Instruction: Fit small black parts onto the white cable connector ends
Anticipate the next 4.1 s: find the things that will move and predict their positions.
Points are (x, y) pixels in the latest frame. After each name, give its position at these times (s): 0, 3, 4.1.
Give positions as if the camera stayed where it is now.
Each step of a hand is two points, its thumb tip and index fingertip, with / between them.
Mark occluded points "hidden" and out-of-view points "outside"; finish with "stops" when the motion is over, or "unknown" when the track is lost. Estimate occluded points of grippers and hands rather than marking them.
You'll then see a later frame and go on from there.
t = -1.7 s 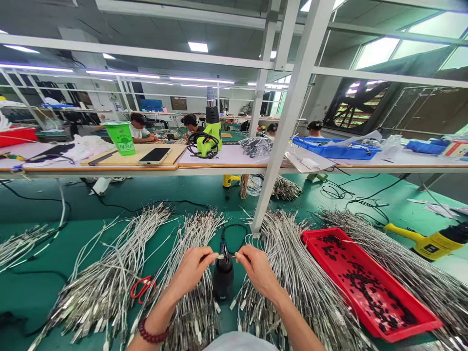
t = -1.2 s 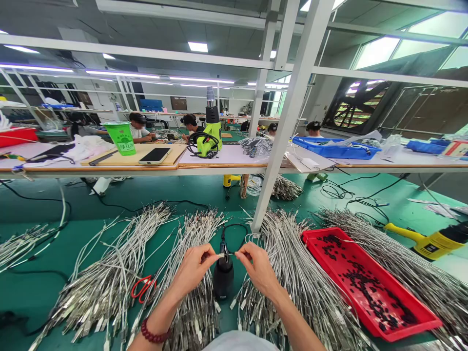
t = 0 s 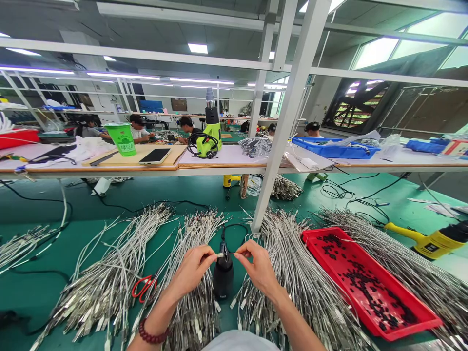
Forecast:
white cable with connector: (220, 255) (302, 281) hidden
left hand: (217, 254)/(215, 265) (308, 283)/(294, 269) (358, 249)/(331, 238)
right hand: (237, 253)/(237, 257) (308, 273)/(307, 274) (343, 275)/(345, 273)

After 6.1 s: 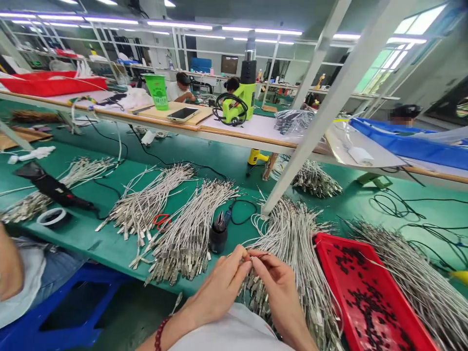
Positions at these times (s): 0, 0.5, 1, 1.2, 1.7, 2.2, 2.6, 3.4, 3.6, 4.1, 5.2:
white cable with connector: (246, 256) (246, 256) (242, 260) (246, 260) (245, 255) (247, 255) (246, 257) (246, 260) (247, 260) (248, 256) (231, 273)
small black sleeve: (249, 255) (251, 253) (249, 255) (251, 255) (259, 251) (254, 254) (251, 257) (250, 258) (249, 258) (253, 254) (240, 265)
left hand: (248, 263)/(250, 271) (243, 263)/(243, 274) (249, 277)/(248, 249) (251, 274)/(249, 259) (246, 258)/(247, 267) (245, 258)/(248, 258) (247, 260)/(251, 261) (247, 262)/(249, 272) (247, 261)/(250, 273) (245, 278)/(247, 261) (232, 273)/(231, 291)
right hand: (255, 260)/(250, 253) (250, 259)/(248, 252) (253, 253)/(249, 254) (254, 253)/(249, 254) (263, 250)/(263, 243) (258, 257)/(259, 251) (256, 260)/(258, 254) (252, 261)/(254, 258) (252, 260)/(252, 258) (258, 255)/(261, 243) (245, 265)/(245, 261)

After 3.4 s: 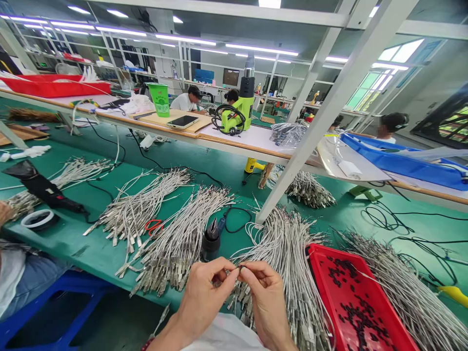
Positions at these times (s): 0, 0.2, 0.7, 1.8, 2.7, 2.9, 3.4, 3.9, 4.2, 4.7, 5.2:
white cable with connector: (236, 269) (237, 269) (238, 265) (220, 282) (179, 258) (184, 244) (198, 221) (204, 222) stops
small black sleeve: (240, 267) (240, 267) (244, 263) (230, 274) (193, 259) (193, 246) (204, 223) (209, 223) stops
left hand: (237, 271)/(239, 281) (237, 270)/(240, 283) (234, 288)/(238, 271) (221, 282)/(219, 302) (169, 255)/(160, 272) (177, 239)/(173, 252) (196, 219)/(189, 229) (202, 218)/(195, 227) (204, 220)/(198, 228) stops
right hand: (242, 270)/(244, 267) (242, 269)/(243, 267) (249, 264)/(252, 252) (235, 274)/(235, 270) (213, 270)/(208, 259) (212, 251)/(206, 251) (217, 227)/(213, 229) (219, 225)/(216, 228) stops

